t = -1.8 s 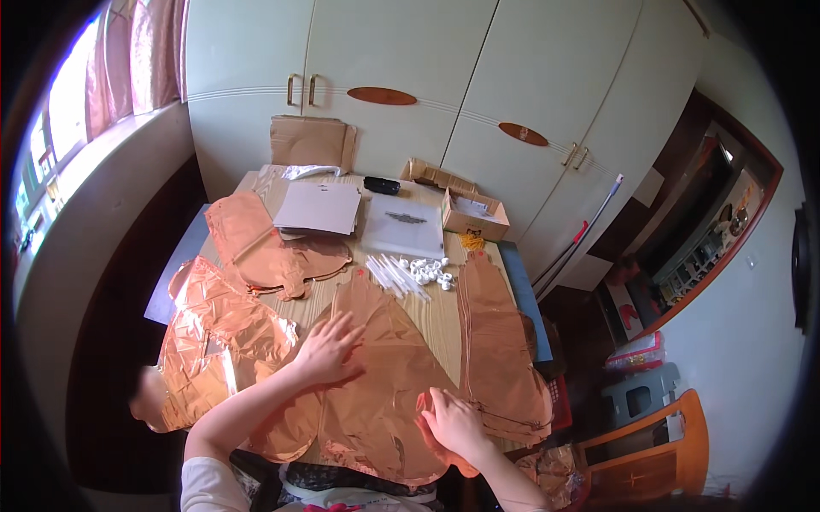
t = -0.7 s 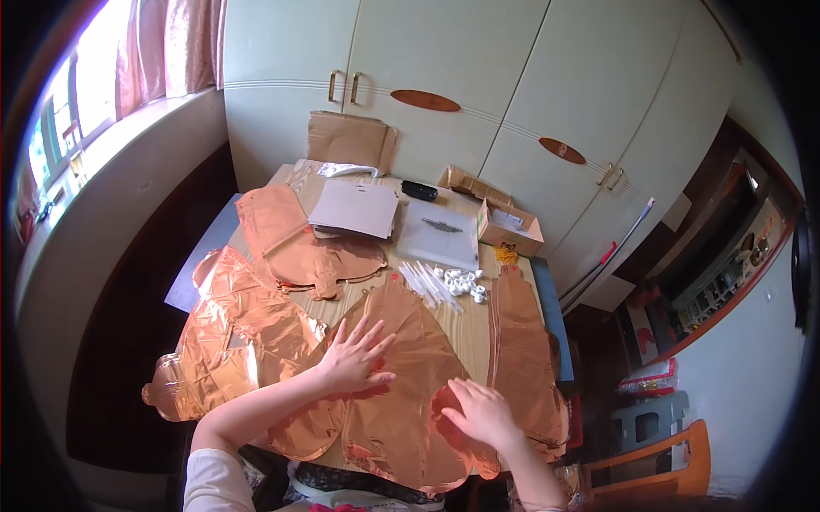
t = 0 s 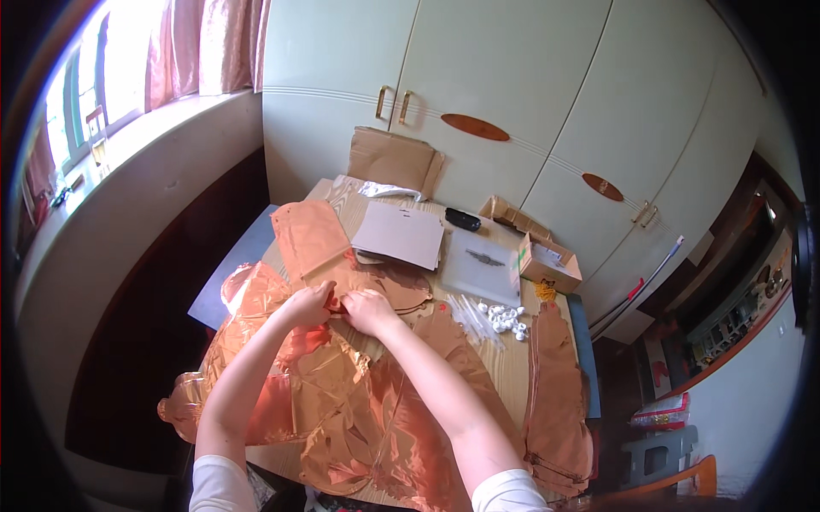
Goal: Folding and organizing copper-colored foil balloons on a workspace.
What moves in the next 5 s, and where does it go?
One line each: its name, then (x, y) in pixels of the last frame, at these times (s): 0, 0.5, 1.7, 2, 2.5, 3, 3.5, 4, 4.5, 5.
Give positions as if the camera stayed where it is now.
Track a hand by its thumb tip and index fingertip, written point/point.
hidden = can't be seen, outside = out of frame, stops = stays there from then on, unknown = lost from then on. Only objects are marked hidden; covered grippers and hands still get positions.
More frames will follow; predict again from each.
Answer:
copper foil number balloon: (333, 262) (328, 263) (330, 264) (329, 255) (311, 218) (154, 147) (182, 254) (163, 377) (187, 406) (203, 402)
copper foil number balloon: hidden hidden hidden hidden hidden (303, 251) (310, 280) (304, 266) (341, 250) (334, 263)
left hand: (327, 312)/(332, 286) (320, 299)/(325, 290) (322, 294)/(323, 286) (323, 271)/(321, 266) (255, 165)/(258, 153) (104, 129)/(118, 110) (145, 192)/(147, 187) (111, 369)/(110, 370) (121, 392)/(121, 386) (136, 383)/(136, 379)
right hand: (345, 315)/(346, 300) (344, 300)/(349, 297) (342, 296)/(347, 292) (329, 321)/(329, 300) (334, 325)/(337, 300) (334, 325)/(338, 297) (325, 309)/(337, 274) (307, 274)/(311, 277) (300, 245)/(310, 235) (334, 299)/(333, 277)

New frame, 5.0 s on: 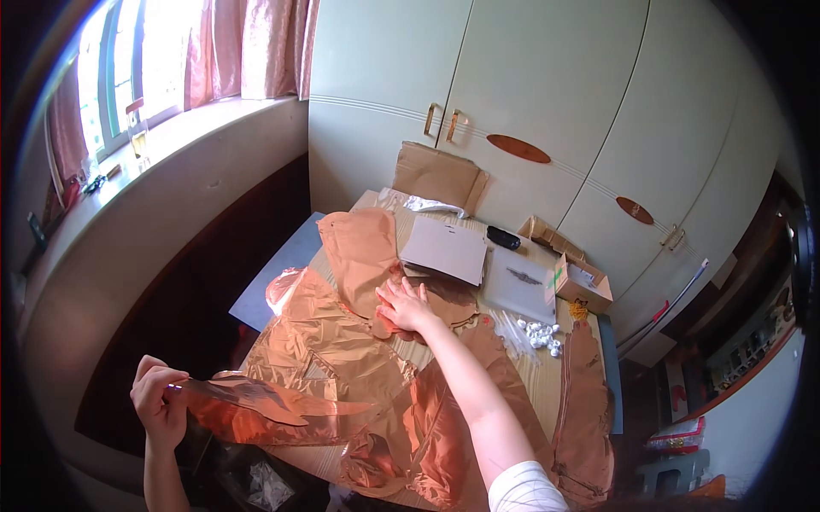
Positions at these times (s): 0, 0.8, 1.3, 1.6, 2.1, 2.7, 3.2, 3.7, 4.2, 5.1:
copper foil number balloon: (256, 403) (448, 335) (492, 415) (472, 429) stops
left hand: (181, 380)/(181, 377) (442, 262)/(434, 254) (435, 438)/(450, 433) (404, 473)/(420, 464) (412, 472)/(425, 464) (426, 476)/(437, 469) (435, 479)/(448, 476) (434, 477)/(445, 474) (452, 451)/(463, 428) (474, 456)/(488, 413)
right hand: (377, 309)/(376, 289) (514, 405)/(505, 312) (534, 486)/(534, 479) outside/(486, 508) outside outside outside outside (509, 416)/(510, 395) (504, 415)/(503, 397)

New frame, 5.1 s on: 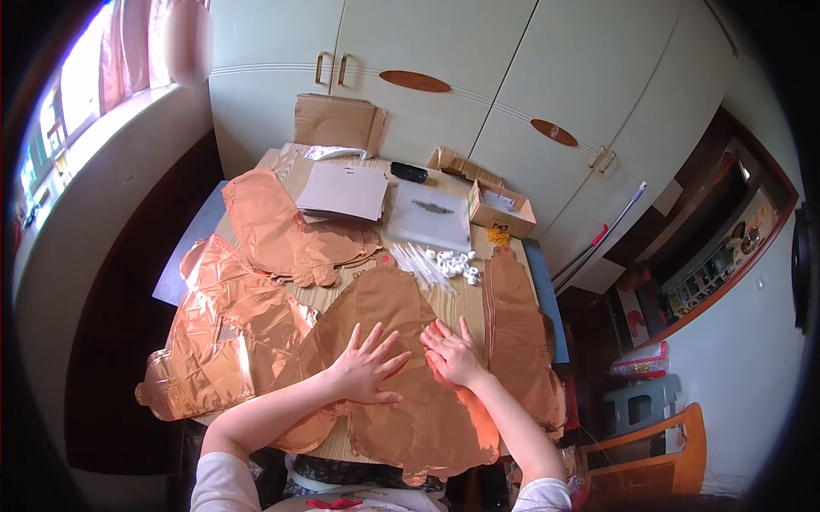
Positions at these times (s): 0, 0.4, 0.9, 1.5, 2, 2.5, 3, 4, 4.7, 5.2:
left hand: (401, 399)/(408, 351) (397, 401)/(405, 351) (394, 404)/(406, 352) (394, 405)/(410, 355) (392, 406)/(394, 361) (392, 406)/(390, 364) (407, 385)/(413, 367) (410, 373)/(418, 329) stops
right hand: (429, 352)/(424, 333) (425, 349)/(423, 330) (437, 341)/(449, 337) (441, 365)/(432, 358) (419, 373)/(418, 345) (416, 381)/(412, 329) (415, 384)/(410, 322) (417, 393)/(415, 368) (445, 478)/(449, 461) (469, 463)/(473, 465)

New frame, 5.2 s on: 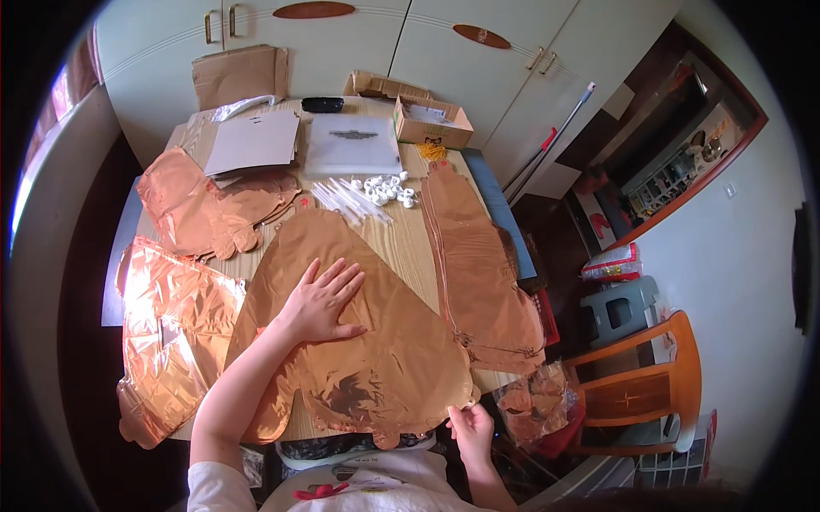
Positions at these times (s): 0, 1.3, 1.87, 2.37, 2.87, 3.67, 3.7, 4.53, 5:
right hand: (450, 407)/(456, 408) (379, 424)/(386, 424) (341, 434)/(333, 424) (400, 381)/(400, 354) (384, 390)/(381, 357) (383, 442)/(401, 368) (381, 439)/(398, 367) (385, 430)/(381, 372) (391, 412)/(371, 382)

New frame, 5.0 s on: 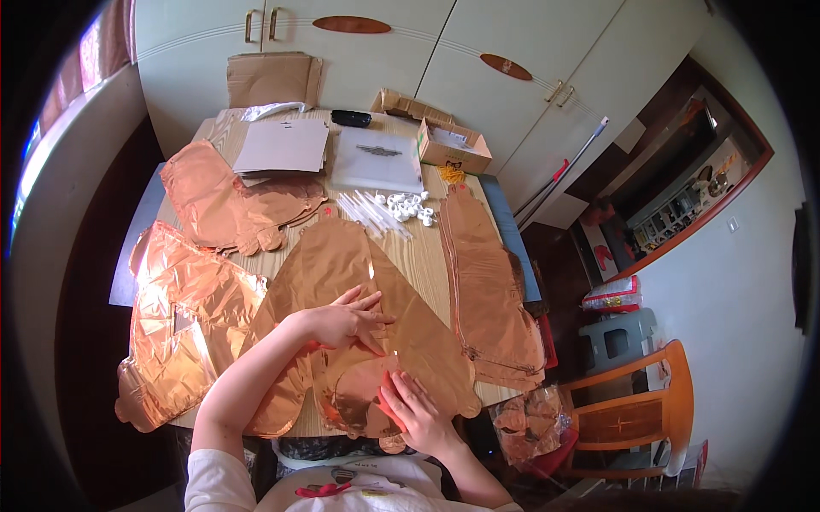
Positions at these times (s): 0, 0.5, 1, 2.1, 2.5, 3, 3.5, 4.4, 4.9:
left hand: (358, 346)/(381, 356) (362, 360)/(380, 358) (359, 357)/(385, 356) (361, 355)/(394, 325) (374, 392)/(386, 337) (375, 398)/(383, 342) (368, 379)/(384, 341) (374, 392)/(385, 342) (375, 390)/(393, 367)
right hand: (395, 418)/(380, 386) (386, 421)/(367, 399) (384, 424)/(375, 393) (395, 421)/(387, 354) (398, 430)/(387, 352) (438, 427)/(445, 423) (372, 440)/(374, 434) (389, 416)/(389, 359) (403, 439)/(390, 414)

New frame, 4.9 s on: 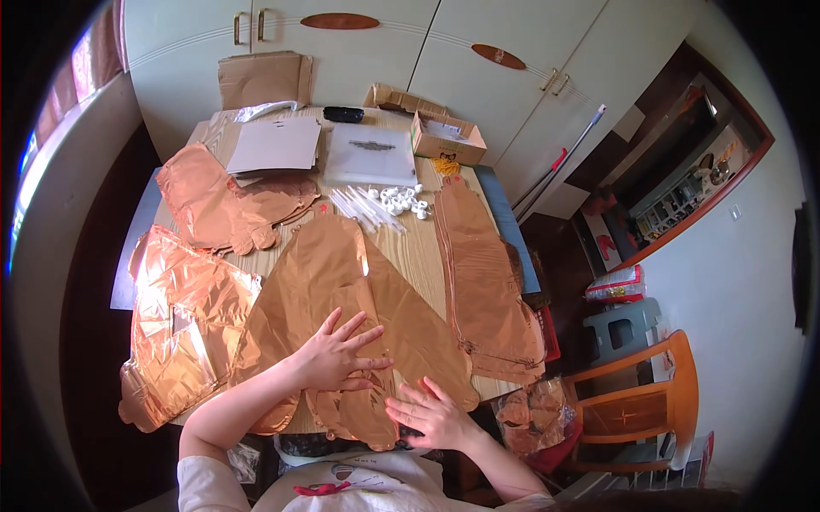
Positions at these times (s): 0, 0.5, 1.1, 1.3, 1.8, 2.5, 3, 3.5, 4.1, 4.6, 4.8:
copper foil number balloon: (338, 320) (337, 317) (336, 333) (329, 323) (333, 313) (323, 300) (321, 291) stops
copper foil balloon with red valve: (414, 335) (414, 335) (414, 335) (414, 335) (425, 339) (400, 358) (379, 373) stops
left hand: (372, 386)/(389, 362) (373, 386)/(391, 361) (370, 401)/(391, 375) (363, 394)/(382, 367) (367, 392)/(385, 366) (354, 341)/(354, 319) (344, 344)/(346, 296) (340, 340)/(348, 290) (362, 345)/(372, 310) (380, 364)/(388, 335) (380, 354)/(386, 324)
right hand: (401, 434)/(388, 410) (405, 438)/(401, 427) (394, 394)/(393, 355) (406, 394)/(409, 354) (450, 391)/(468, 399) (360, 413)/(369, 405) (410, 384)/(398, 368) (405, 382)/(389, 371) stops

